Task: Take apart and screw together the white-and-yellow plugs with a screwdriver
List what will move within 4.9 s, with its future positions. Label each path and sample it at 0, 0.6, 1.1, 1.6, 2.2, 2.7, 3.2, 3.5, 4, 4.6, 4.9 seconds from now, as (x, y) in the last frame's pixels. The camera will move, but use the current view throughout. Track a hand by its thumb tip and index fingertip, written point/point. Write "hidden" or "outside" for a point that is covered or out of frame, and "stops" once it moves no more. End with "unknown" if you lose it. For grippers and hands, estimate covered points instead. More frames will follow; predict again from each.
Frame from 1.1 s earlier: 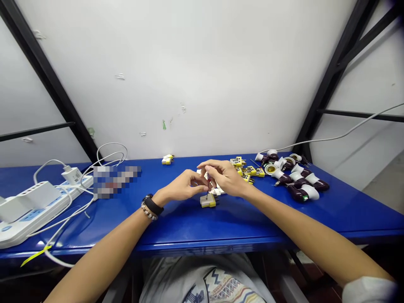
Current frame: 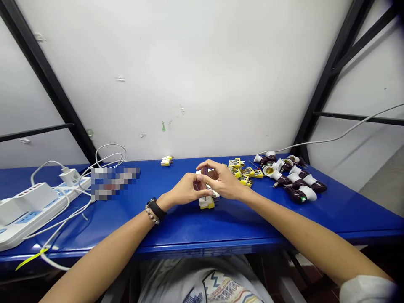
purple-handled screwdriver: (208, 178) (209, 178) (213, 172) (216, 191) (221, 196) (271, 161) (261, 151) (255, 148) (214, 166) (211, 178) (210, 179)
yellow plug body: (209, 204) (209, 204) (209, 204) (209, 202) (211, 202) (258, 163) (255, 174) stops
white plug cover: (205, 201) (205, 201) (205, 201) (205, 201) (205, 181) hidden hidden hidden hidden hidden hidden
yellow plug body: (167, 163) (167, 163) (167, 163) (167, 163) (167, 163) (167, 163) (169, 162) (168, 166) (211, 195) (209, 201) (209, 200)
white plug cover: (165, 162) (165, 162) (165, 162) (165, 162) (165, 162) (165, 162) (167, 161) (166, 165) (207, 193) (206, 199) (206, 198)
left hand: (214, 193)/(205, 193) (211, 200)/(209, 192) (204, 191)/(203, 193) (190, 185)/(194, 178) (205, 186)/(206, 183) (189, 167)/(193, 161) (170, 163)/(170, 159) (166, 168)/(167, 165) (208, 201)/(211, 194) (205, 207)/(207, 199) (204, 205)/(209, 198)
right hand: (197, 176)/(196, 172) (201, 169)/(200, 172) (215, 153)/(213, 159) (211, 213)/(208, 195) (217, 210)/(218, 197) (258, 167)/(267, 166) (257, 146)/(258, 152) (251, 136)/(251, 146) (214, 154)/(213, 162) (207, 172)/(205, 176) (206, 172)/(204, 178)

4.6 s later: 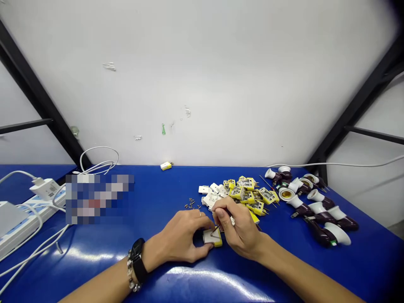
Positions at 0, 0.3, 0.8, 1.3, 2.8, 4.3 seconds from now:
purple-handled screwdriver: (222, 221) (221, 224) (216, 219) (217, 220) (217, 214) (232, 201)
white plug cover: (211, 236) (211, 235) (212, 237) (212, 237) (212, 236) (192, 210)
left hand: (209, 245)/(212, 234) (209, 243)/(215, 233) (212, 229)/(212, 235) (212, 228)/(214, 234) (216, 226)/(211, 229) (194, 202)/(187, 215)
right hand: (218, 211)/(214, 216) (217, 212)/(213, 219) (213, 209)/(214, 206) (211, 212)/(203, 211) (208, 212)/(201, 203) (224, 196)/(221, 205)

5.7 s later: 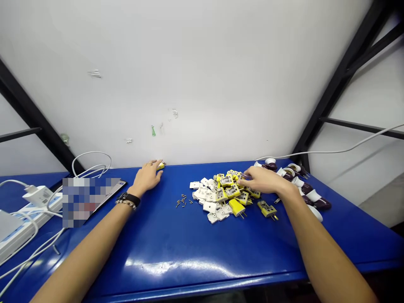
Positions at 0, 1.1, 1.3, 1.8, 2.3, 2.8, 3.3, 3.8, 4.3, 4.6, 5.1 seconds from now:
purple-handled screwdriver: (249, 178) (204, 203) (201, 206) (201, 205) (203, 198) (204, 198) (197, 203) (201, 201) (198, 203) (198, 206) (201, 203)
yellow plug body: (160, 167) (199, 223) (198, 223) (198, 223) (200, 222) (200, 223) stops
white plug cover: (158, 165) (195, 221) (195, 221) (194, 222) (196, 221) (196, 222) (196, 221) (198, 222) stops
left hand: (161, 171)/(162, 161) (192, 228)/(198, 218) (193, 229)/(198, 215) (192, 229)/(198, 219) (193, 228)/(201, 221) (193, 230)/(202, 221) (194, 229)/(201, 223) (198, 216)/(199, 222) (198, 214)/(200, 220) (197, 216)/(201, 221) (201, 215)/(198, 218)
right hand: (239, 180)/(250, 186) (201, 195)/(200, 197) (197, 201)/(194, 201) (196, 200)/(193, 198) (196, 202)/(191, 188) (201, 199)/(193, 188) (198, 202)/(184, 188) (196, 199)/(194, 197) (193, 203)/(190, 196) (195, 204)/(187, 196) (195, 204)/(190, 194)

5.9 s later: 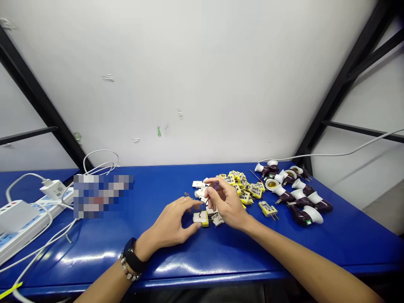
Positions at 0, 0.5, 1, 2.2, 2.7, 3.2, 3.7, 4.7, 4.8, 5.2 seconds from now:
purple-handled screwdriver: (211, 194) (216, 190) (211, 213) (211, 212) (215, 201) (208, 201) (202, 198) (209, 188) stops
left hand: (198, 223)/(203, 207) (199, 222)/(203, 214) (198, 221)/(202, 215) (199, 220)/(202, 215) (201, 222)/(203, 213) (201, 213)/(205, 217) (200, 212)/(202, 215) (199, 220)/(202, 210) (197, 212)/(200, 210) (183, 198)/(185, 198)
right hand: (207, 188)/(203, 185) (212, 182)/(209, 183) (203, 231)/(210, 219) (201, 225)/(209, 218) (206, 193)/(211, 205) (196, 200)/(200, 201) (199, 198)/(194, 182) (212, 179)/(207, 179) (213, 177)/(209, 178) (207, 186)/(204, 191)

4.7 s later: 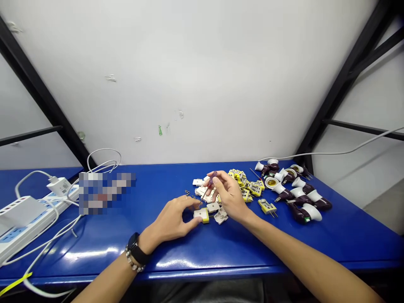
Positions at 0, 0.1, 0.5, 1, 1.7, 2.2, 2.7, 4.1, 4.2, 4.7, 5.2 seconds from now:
purple-handled screwdriver: (209, 185) (209, 184) (209, 182) (210, 211) (239, 175) (222, 191) (217, 242) (230, 213) (225, 224) (225, 230) (223, 231)
yellow plug body: (204, 216) (204, 216) (204, 216) (203, 217) (228, 178) hidden hidden hidden hidden hidden hidden
white plug cover: (200, 215) (200, 215) (200, 215) (199, 212) (212, 195) hidden hidden hidden hidden hidden hidden
yellow plug body: hidden hidden hidden hidden hidden hidden hidden (215, 216) (212, 227) (210, 228) (209, 229)
white plug cover: hidden hidden hidden hidden hidden hidden hidden (207, 204) (207, 222) stops
left hand: (200, 216)/(202, 207) (198, 209)/(201, 207) (184, 195)/(186, 195) (197, 216)/(197, 214) (210, 200)/(212, 191) (202, 244)/(205, 215) (205, 254)/(210, 219) (203, 210)/(208, 201) (202, 224)/(208, 214) (201, 230)/(208, 221) (203, 229)/(210, 219)
right hand: (212, 177)/(208, 177) (213, 174)/(210, 176) (207, 184)/(205, 188) (203, 227)/(204, 213) (231, 182)/(234, 173) (220, 191)/(214, 193) (217, 244)/(210, 241) (221, 210)/(227, 218) (218, 219)/(224, 229) (214, 235)/(211, 219) (214, 235)/(209, 220)

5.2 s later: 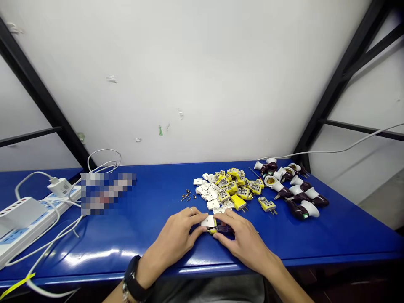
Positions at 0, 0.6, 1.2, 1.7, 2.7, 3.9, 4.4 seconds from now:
purple-handled screwdriver: (225, 228) (228, 230) (231, 229) (230, 231) (251, 204) (232, 197) (233, 197)
small metal screw: hidden hidden hidden hidden (199, 193) (202, 201) (204, 203)
left hand: (205, 227)/(212, 217) (207, 232)/(212, 226) (207, 237)/(214, 220) (183, 201)/(182, 199) (195, 195)/(198, 197) (202, 199)/(199, 197) (204, 202)/(202, 201)
right hand: (216, 233)/(211, 219) (216, 233)/(210, 221) (217, 231)/(211, 222) (216, 233)/(213, 218) (248, 205)/(245, 199) (250, 191)/(243, 192) (248, 190)/(242, 191)

